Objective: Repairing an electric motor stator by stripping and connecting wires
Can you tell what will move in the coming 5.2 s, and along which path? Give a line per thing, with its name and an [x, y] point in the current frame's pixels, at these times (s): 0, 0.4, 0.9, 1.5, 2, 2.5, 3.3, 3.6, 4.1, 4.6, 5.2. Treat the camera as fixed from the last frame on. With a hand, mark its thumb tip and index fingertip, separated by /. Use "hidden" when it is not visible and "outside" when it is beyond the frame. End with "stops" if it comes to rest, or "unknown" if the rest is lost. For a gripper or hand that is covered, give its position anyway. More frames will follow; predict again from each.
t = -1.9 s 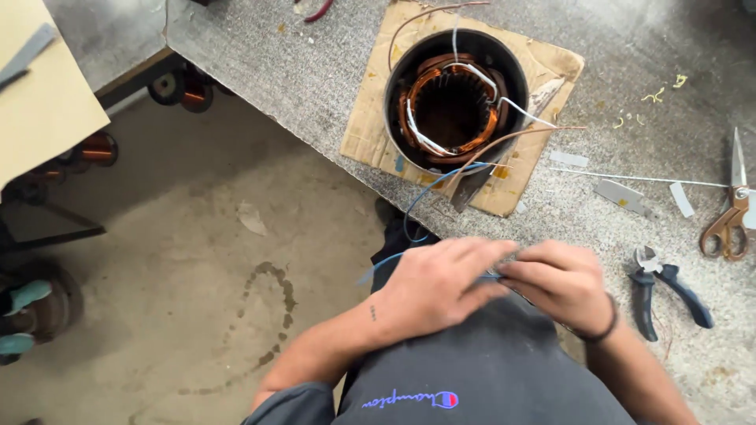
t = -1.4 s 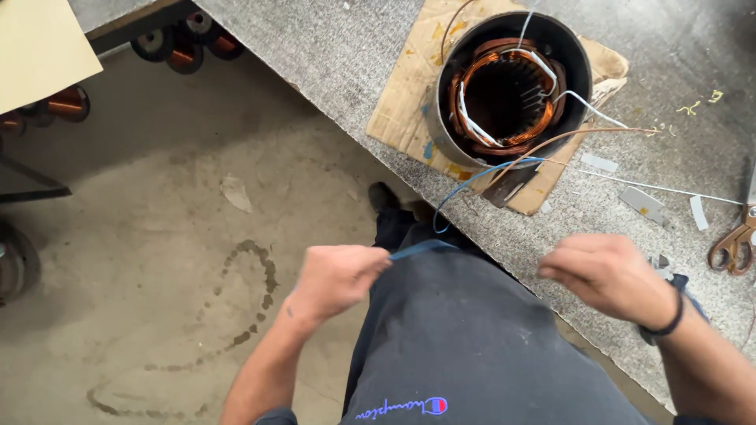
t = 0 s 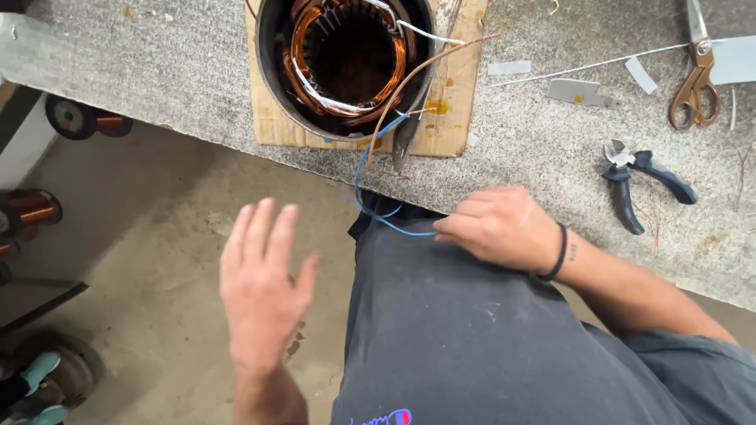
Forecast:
short blue insulated wire: [402, 230] [426, 242] [440, 217] [460, 219] [394, 222] [392, 224] [395, 221] [400, 226] [401, 230] [352, 243] [226, 206]
dark blue-handled cutting pliers: [633, 175] [633, 175] [631, 171] [518, 223] [481, 223] [489, 223] [483, 217] [486, 227] [481, 234] [548, 175] [559, 151]
left hand: [320, 254]/[300, 214] [440, 250]/[447, 237] [439, 228]/[447, 238] [461, 222]/[474, 238] [463, 230]/[457, 251] [467, 240]/[473, 237] [467, 242]/[477, 242] [470, 248]/[479, 249] [460, 261]/[482, 259] [358, 243]/[377, 239] [284, 220]/[284, 216]
right hand: [434, 236]/[446, 229] [461, 239]/[470, 228] [612, 191]/[656, 156] [507, 236]/[503, 200] [471, 238]/[457, 191] [466, 246]/[469, 198] [458, 214]/[465, 193] [463, 240]/[462, 217] [455, 245]/[456, 226] [546, 182]/[538, 152] [513, 180]/[506, 160]

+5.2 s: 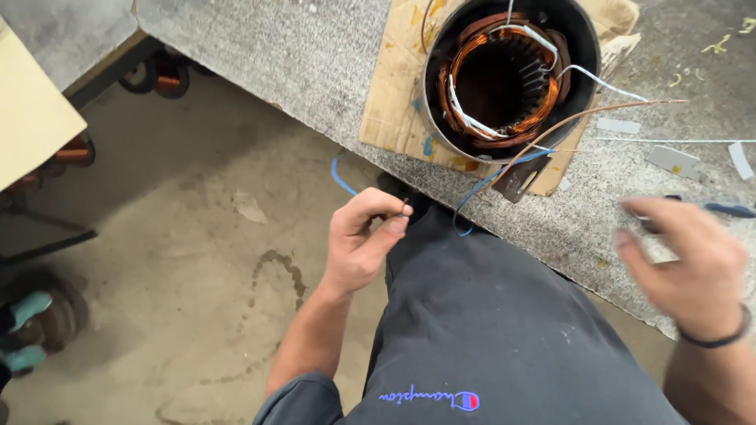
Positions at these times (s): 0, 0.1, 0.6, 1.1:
short blue insulated wire: [352, 192] [340, 198] [305, 184] [303, 154]
left hand: [403, 218]/[404, 214] [411, 207]/[413, 204] [395, 209]/[401, 204] [378, 180]/[381, 178]
right hand: [621, 228]/[621, 208] [546, 231]/[543, 219] [397, 208]/[401, 204] [456, 177]/[468, 181]

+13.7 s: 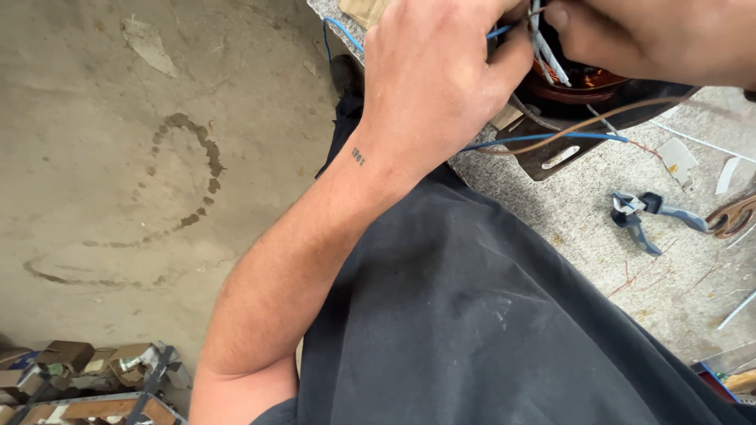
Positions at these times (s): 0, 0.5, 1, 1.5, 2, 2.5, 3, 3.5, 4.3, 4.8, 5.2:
short blue insulated wire: [360, 47] [509, 26] [507, 45] [461, 93] [443, 83] stops
dark blue-handled cutting pliers: [645, 214] [645, 214] [645, 214] [632, 219] [546, 275] [549, 286] [653, 338] [502, 287] [502, 125] [520, 102] [523, 92]
left hand: [518, 30]/[506, 29] [544, 17]/[520, 12] [577, 13]/[576, 5] [587, 19]/[586, 17] outside [597, 197]/[596, 188] [489, 208]/[510, 193] outside outside outside outside

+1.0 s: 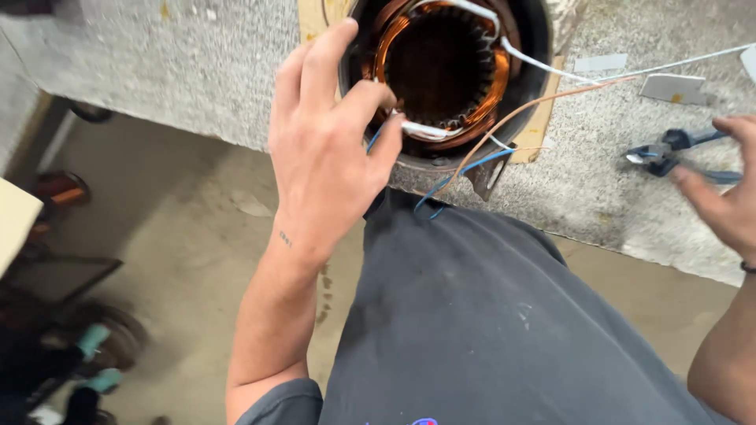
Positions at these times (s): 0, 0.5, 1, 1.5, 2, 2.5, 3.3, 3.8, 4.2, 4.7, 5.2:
short blue insulated wire: [373, 139] [361, 182] [344, 184] stops
dark blue-handled cutting pliers: [676, 152] [674, 156] [602, 254] [581, 273] outside [546, 291] [393, 187] [389, 167] [386, 159] stops
left hand: [388, 108]/[383, 107] [395, 108]/[395, 107] [349, 41]/[361, 55] [416, 230]/[424, 220] [399, 252]/[409, 236] [325, 80]/[359, 89] [380, 82]/[374, 91] [391, 91]/[381, 88] [388, 80]/[387, 87] [390, 67]/[382, 86] [390, 77]/[380, 91]
right hand: [670, 183]/[714, 128] [669, 183]/[691, 136] [617, 269]/[594, 243] [521, 295]/[544, 247] [718, 305]/[724, 292] [515, 311]/[527, 276] [416, 252]/[432, 227] [421, 242]/[426, 225] [424, 230]/[423, 218] [430, 225]/[424, 219] [427, 223]/[425, 216]

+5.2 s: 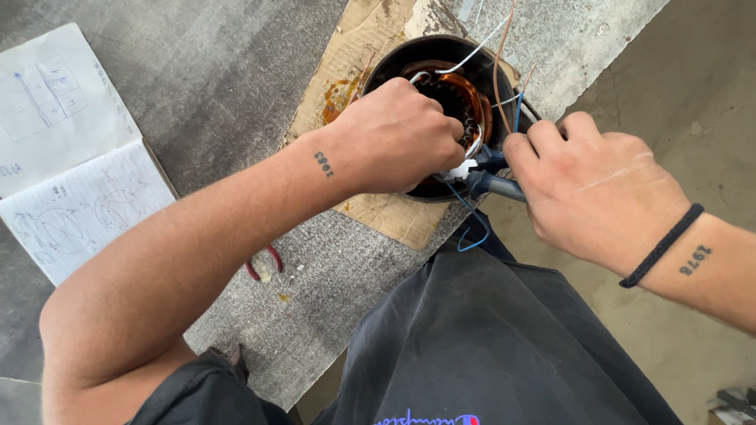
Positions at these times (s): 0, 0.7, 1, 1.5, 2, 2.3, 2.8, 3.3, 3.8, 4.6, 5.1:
short blue insulated wire: [482, 222] [482, 222] [482, 222] [482, 222] [482, 222] [482, 222] [482, 222] [482, 222] [482, 222] [488, 177] [487, 180]
dark blue-handled cutting pliers: [486, 174] [486, 169] [486, 164] [496, 138] [691, 29] outside outside outside outside stops
left hand: [422, 150]/[426, 162] [433, 152]/[427, 166] [431, 154]/[429, 169] [448, 142]/[437, 149] outside/[620, 1] outside outside outside [483, 215]/[459, 208] [523, 186]/[508, 178] [513, 191]/[502, 178]
right hand: [551, 169]/[545, 168] [548, 169]/[550, 168] [546, 162]/[546, 155] [560, 137]/[561, 126] [717, 62]/[700, 7] outside outside outside [547, 118]/[538, 112] [448, 176]/[456, 164] [444, 178]/[461, 158]

